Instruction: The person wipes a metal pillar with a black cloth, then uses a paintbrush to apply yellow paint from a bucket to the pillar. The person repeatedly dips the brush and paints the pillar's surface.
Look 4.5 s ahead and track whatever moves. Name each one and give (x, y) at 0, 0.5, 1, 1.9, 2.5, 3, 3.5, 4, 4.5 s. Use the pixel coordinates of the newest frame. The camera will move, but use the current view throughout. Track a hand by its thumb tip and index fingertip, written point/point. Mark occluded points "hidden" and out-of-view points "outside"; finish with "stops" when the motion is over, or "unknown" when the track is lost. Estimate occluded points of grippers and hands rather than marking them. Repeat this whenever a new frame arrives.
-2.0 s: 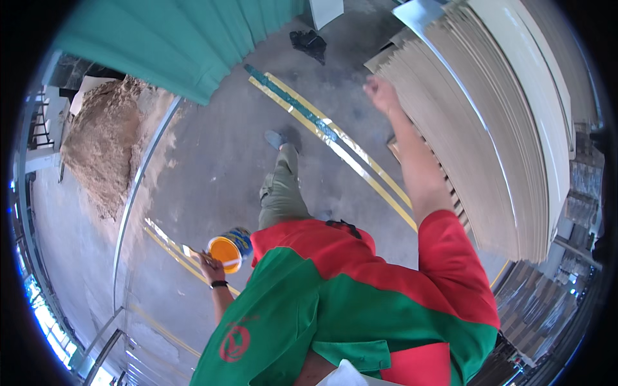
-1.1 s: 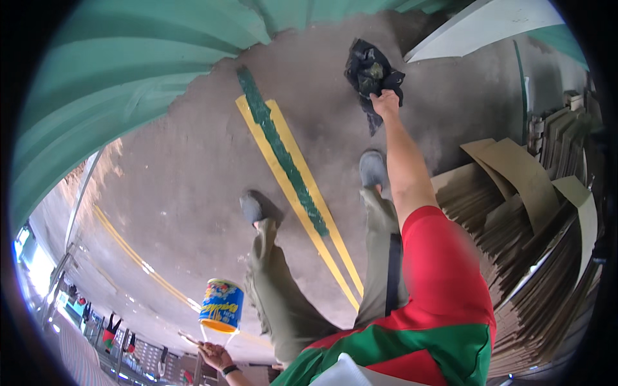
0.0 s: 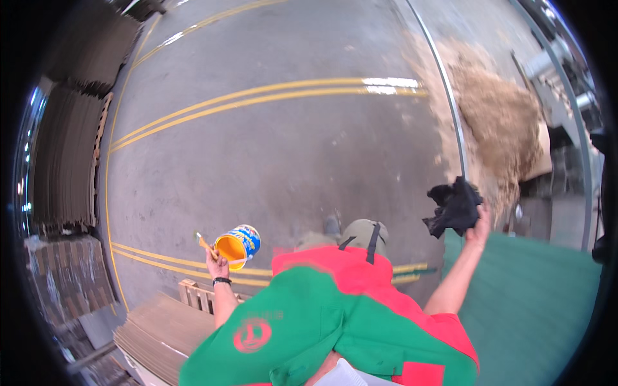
black cloth: (454, 207) (349, 47) outside outside outside outside outside outside outside
blue bucket of yellow paint: (238, 246) (229, 219) (198, 176) (158, 87) (149, 60) (154, 42) (152, 32) (149, 24) (151, 24)
wooden-handled paintbrush: (206, 245) (197, 229) (180, 188) (140, 96) (138, 66) (143, 47) (143, 37) (140, 29) (141, 29)
left hand: (204, 249)/(210, 246) (196, 229)/(201, 227) (178, 186)/(183, 185) (141, 96)/(144, 95) (139, 66)/(141, 65) (144, 47)/(146, 46) (143, 36)/(145, 36) (139, 29)/(141, 28) (140, 29)/(142, 28)
right hand: (480, 205)/(483, 196) (358, 34)/(365, 35) outside outside outside outside outside outside outside

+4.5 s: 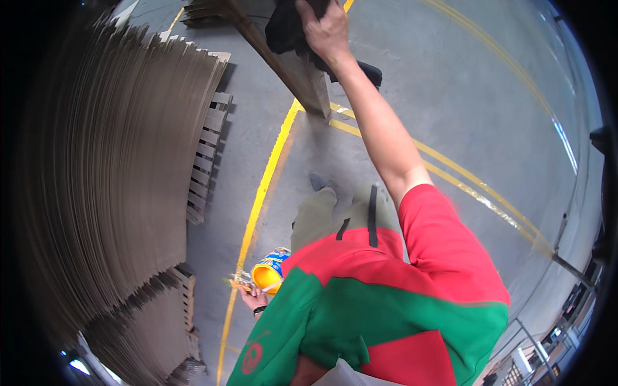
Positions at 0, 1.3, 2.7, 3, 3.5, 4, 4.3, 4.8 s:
black cloth: (290, 27) (303, 86) (327, 125) (347, 112) (358, 140) (347, 107) (359, 106) (371, 125)
blue bucket of yellow paint: (271, 270) (258, 226) (261, 216) (259, 219) (262, 228) (243, 234) (250, 228) (263, 188)
wooden-handled paintbrush: (238, 285) (213, 235) (221, 224) (214, 231) (213, 230) (211, 225) (208, 217) (226, 172)
left hand: (237, 288)/(242, 283) (211, 240)/(218, 234) (220, 233)/(227, 228) (213, 237)/(220, 233) (212, 237)/(220, 233) (214, 234)/(219, 230) (211, 224)/(215, 220) (226, 182)/(232, 178)
right hand: (303, 5)/outside (313, 81)/(318, 81) (334, 117)/(336, 117) (355, 111)/(355, 104) (359, 143)/(365, 139) (349, 98)/(362, 86) (357, 117)/(364, 105) (363, 134)/(375, 124)

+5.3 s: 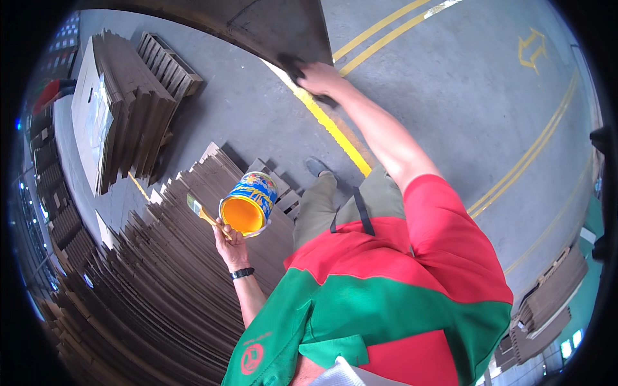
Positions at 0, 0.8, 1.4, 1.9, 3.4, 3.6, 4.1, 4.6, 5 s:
black cloth: (295, 69) (257, 76) (304, 87) (319, 91) (329, 91) (311, 86) (293, 81) (298, 80) (322, 83)
blue bucket of yellow paint: (248, 204) (272, 205) (272, 195) (280, 177) (299, 150) (299, 145) (295, 139) (284, 134) (285, 127)
wooden-handled paintbrush: (204, 214) (232, 213) (235, 206) (241, 185) (266, 152) (266, 148) (260, 138) (255, 131) (256, 123)
left hand: (212, 229)/(218, 221) (238, 222)/(242, 216) (242, 218)/(246, 211) (245, 196)/(249, 189) (268, 155)/(270, 150) (270, 151)/(273, 146) (267, 139)/(269, 135) (261, 131)/(264, 128) (263, 123)/(266, 119)
right hand: (298, 79)/(296, 66) (272, 92)/(267, 74) (303, 95)/(303, 84) (313, 97)/(312, 87) (326, 88)/(326, 79) (308, 88)/(306, 77) (278, 70)/(274, 57) (290, 74)/(288, 62) (317, 78)/(319, 66)

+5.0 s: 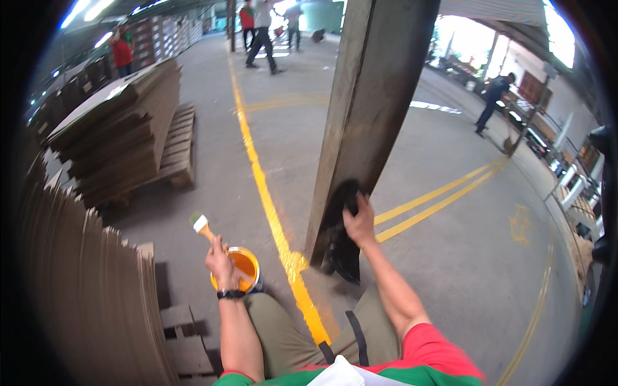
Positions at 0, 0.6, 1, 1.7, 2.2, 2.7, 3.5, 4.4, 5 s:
black cloth: (344, 224) (448, 147) (340, 227) (342, 218) (339, 265) (320, 258) (323, 265) (320, 265) (325, 269)
blue bucket of yellow paint: (239, 271) (226, 267) (232, 270) (229, 270) (252, 268) (246, 263) (230, 268) (230, 265) (235, 265)
wooden-handled paintbrush: (206, 231) (200, 232) (196, 232) (192, 232) (214, 222) (211, 221) (198, 225) stops
left hand: (215, 238)/(222, 239) (210, 237)/(220, 242) (204, 236)/(211, 236) (201, 236)/(207, 236) (219, 230)/(225, 230) (216, 228)/(223, 229) (206, 231)/(212, 232) stops
right hand: (345, 210)/(355, 196) (349, 15)/(356, 17) (319, 218)/(318, 217) (323, 214)/(320, 209) (320, 266)/(319, 264) (310, 246)/(310, 238) (317, 247)/(317, 241) (314, 253)/(316, 247) (309, 266)/(310, 263)

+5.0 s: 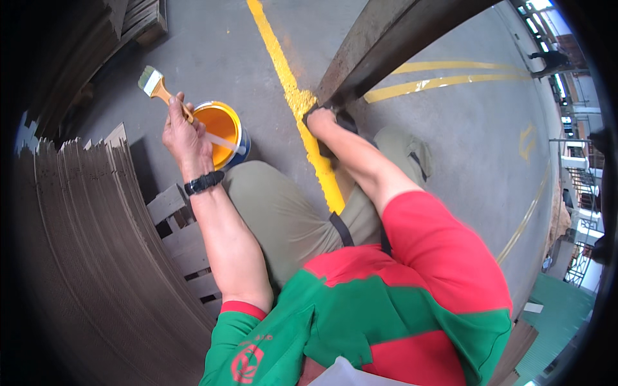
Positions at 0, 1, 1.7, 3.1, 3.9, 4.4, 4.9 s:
black cloth: (330, 122) (341, 111) (328, 122) (325, 129) (322, 134) (348, 131) (335, 131)
blue bucket of yellow paint: (218, 136) (217, 138) (223, 137) (226, 147) (232, 147) (230, 146) (233, 140)
wooden-handled paintbrush: (160, 91) (163, 93) (165, 94) (166, 96) (170, 96) (172, 98) (170, 92)
left hand: (170, 98)/(181, 94) (175, 98)/(185, 95) (177, 100)/(188, 95) (177, 103)/(187, 98) (181, 105)/(190, 100) stops
right hand: (312, 117)/(313, 112) (352, 94)/(343, 73) (334, 110)/(331, 101) (321, 118)/(323, 111) (321, 119)/(321, 111) (352, 100)/(357, 87) (332, 105)/(330, 97)

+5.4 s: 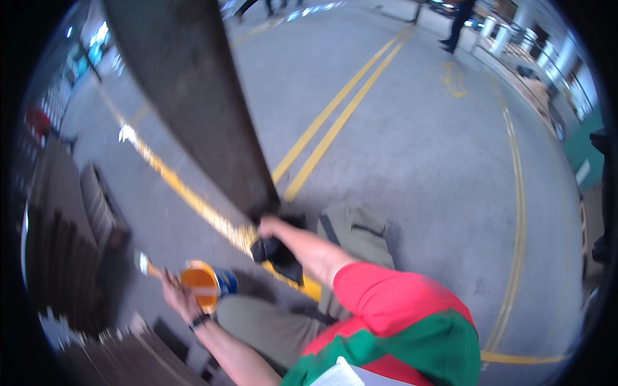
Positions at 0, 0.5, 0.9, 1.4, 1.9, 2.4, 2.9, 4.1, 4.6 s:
black cloth: (276, 247) (244, 203) (271, 134) (286, 227) (317, 191) (434, 134) (333, 26) (264, 155) (284, 185)
blue bucket of yellow paint: (208, 286) (201, 284) (200, 287) (207, 289) (217, 288) (221, 258) (298, 176) (490, 233) (436, 256)
wooden-handled paintbrush: (153, 270) (147, 268) (144, 270) (147, 270) (150, 277) (117, 219) (190, 194) (547, 250) (511, 268)
left hand: (160, 273)/(163, 267) (157, 273)/(165, 268) (154, 272)/(161, 267) (155, 278)/(161, 271) (152, 282)/(162, 280) (121, 221)/(134, 229) (207, 187)/(224, 200) (549, 232)/(538, 242) (521, 254)/(504, 260)
right hand: (261, 232)/(261, 226) (244, 176)/(241, 150) (226, 133)/(203, 124) (279, 217)/(259, 214) (336, 186)/(324, 168) (435, 122)/(434, 126) (340, 26)/(328, 23) (256, 154)/(251, 155) (275, 187)/(267, 193)

